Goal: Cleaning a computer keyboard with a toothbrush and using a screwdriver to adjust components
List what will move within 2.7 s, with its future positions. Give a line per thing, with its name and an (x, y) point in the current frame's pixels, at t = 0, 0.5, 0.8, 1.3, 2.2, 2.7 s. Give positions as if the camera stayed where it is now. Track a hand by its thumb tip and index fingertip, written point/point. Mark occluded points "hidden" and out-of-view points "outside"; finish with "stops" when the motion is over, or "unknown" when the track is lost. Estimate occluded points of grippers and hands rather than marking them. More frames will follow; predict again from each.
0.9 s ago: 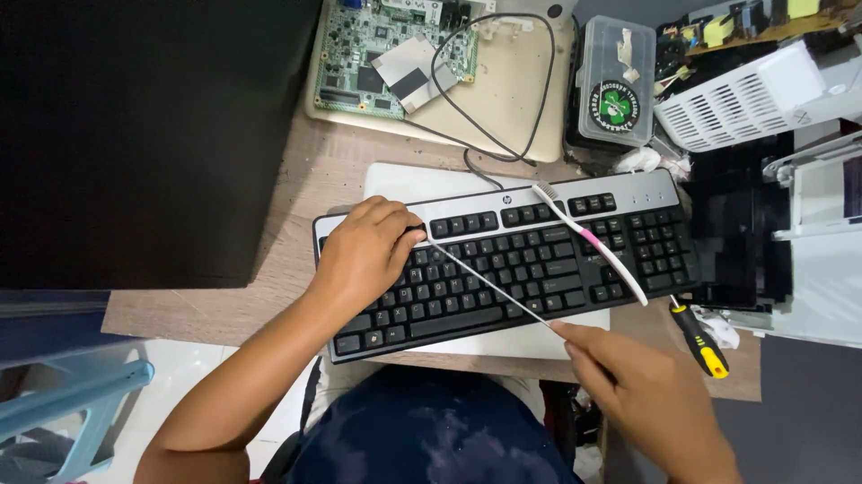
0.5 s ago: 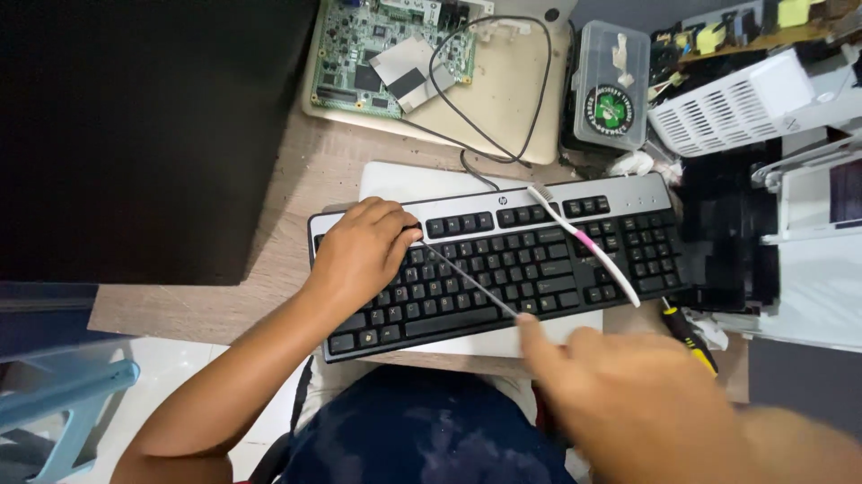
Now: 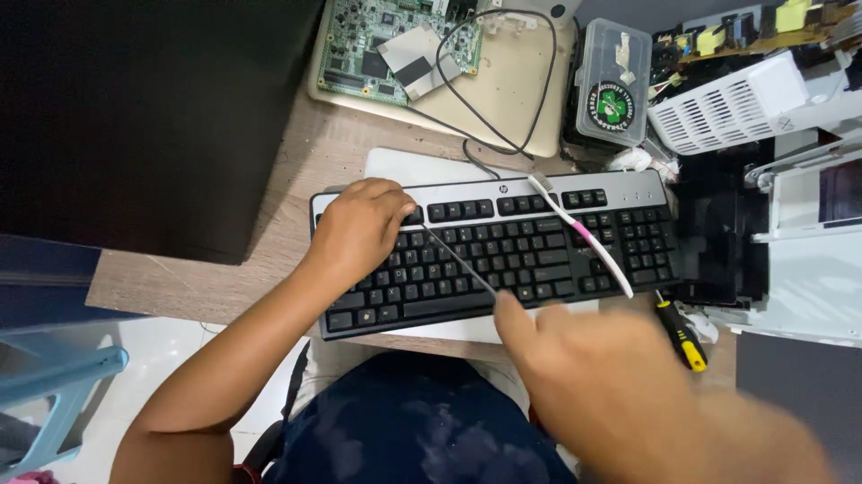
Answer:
thin metal prying tool: (462, 262) (467, 280) (465, 280) (527, 240) (571, 164) (522, 135)
white and pink toothbrush: (583, 231) (583, 231) (583, 231) (583, 231) (584, 211) (586, 189)
black keycap: (414, 215) (414, 215) (414, 214) (397, 174) (417, 128) (426, 135)
left hand: (406, 206)/(408, 209) (405, 208)/(412, 210) (417, 219)/(418, 202) (393, 180)/(401, 168) (406, 120)/(424, 132) (415, 131)/(422, 136)
right hand: (545, 353)/(506, 304) (521, 356)/(515, 333) (513, 354)/(511, 333) (565, 304)/(562, 274) (593, 180)/(602, 189) (586, 205)/(588, 204)

